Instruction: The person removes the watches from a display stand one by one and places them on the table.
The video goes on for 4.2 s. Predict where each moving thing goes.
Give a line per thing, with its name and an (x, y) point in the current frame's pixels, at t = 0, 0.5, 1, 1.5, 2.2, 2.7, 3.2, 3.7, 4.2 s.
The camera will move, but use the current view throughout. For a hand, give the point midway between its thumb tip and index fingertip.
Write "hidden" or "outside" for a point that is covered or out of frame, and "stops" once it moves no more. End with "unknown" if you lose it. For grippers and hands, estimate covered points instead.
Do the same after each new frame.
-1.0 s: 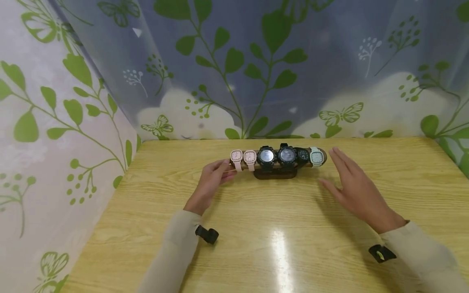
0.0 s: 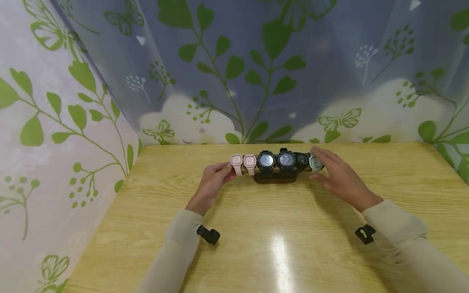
mint green square watch: (316, 163) (316, 163) (319, 164) (331, 164) (335, 173) (320, 185) (298, 195) (278, 199) (263, 199)
right hand: (307, 163) (307, 162) (310, 162) (320, 163) (327, 172) (314, 183) (293, 192) (277, 195) (265, 195)

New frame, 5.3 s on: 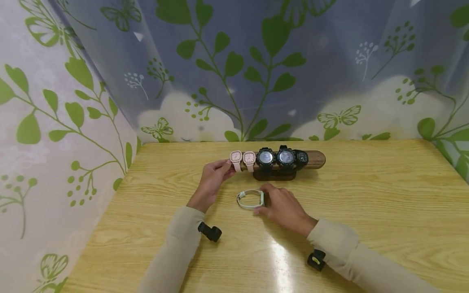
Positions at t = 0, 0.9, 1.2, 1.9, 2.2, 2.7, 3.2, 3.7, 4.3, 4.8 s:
right hand: (256, 199) (297, 189) (307, 184) (309, 164) (301, 161) (294, 160) stops

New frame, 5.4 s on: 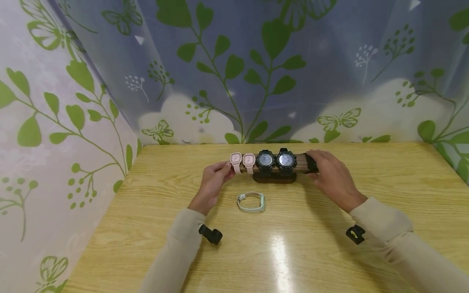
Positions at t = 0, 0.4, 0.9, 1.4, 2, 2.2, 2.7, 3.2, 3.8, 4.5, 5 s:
slim black square watch: (311, 163) (310, 163) (311, 163) (320, 164) (332, 169) (335, 172) (335, 179) (324, 186) (308, 192) (291, 197) (286, 198)
right hand: (304, 164) (303, 164) (305, 164) (312, 164) (324, 169) (326, 171) (327, 178) (317, 184) (302, 189) (287, 194) (281, 195)

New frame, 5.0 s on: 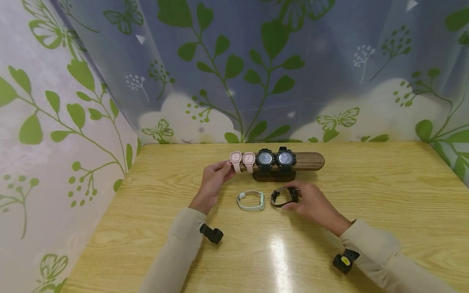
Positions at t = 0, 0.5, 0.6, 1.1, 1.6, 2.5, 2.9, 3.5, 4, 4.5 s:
right hand: (281, 194) (278, 196) (278, 197) (278, 198) (293, 189) (312, 165) (300, 161) (283, 162) (281, 160) (287, 160)

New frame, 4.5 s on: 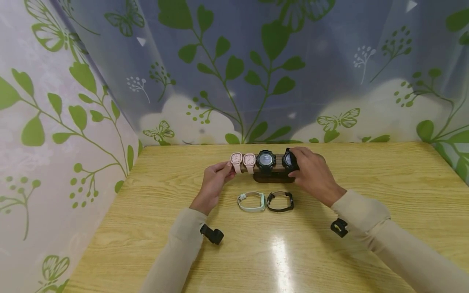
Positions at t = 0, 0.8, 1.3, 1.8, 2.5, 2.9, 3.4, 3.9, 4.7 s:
chunky black round sports watch: (290, 160) (307, 161) (318, 160) (328, 164) (334, 177) (328, 186) (319, 194) (314, 196) (311, 199)
right hand: (288, 160) (303, 161) (312, 161) (322, 163) (327, 177) (321, 184) (314, 189) (312, 191) (311, 195)

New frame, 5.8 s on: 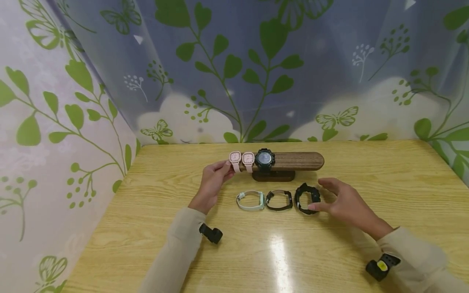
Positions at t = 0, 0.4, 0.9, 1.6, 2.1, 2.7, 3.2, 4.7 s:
pink square watch: (235, 160) (235, 160) (235, 160) (235, 160) (235, 160) (235, 158) (234, 159) (243, 178)
left hand: (231, 161) (231, 161) (231, 161) (228, 161) (236, 158) (242, 158) (240, 159) (247, 180)
right hand: (310, 189) (315, 176) (317, 159) stops

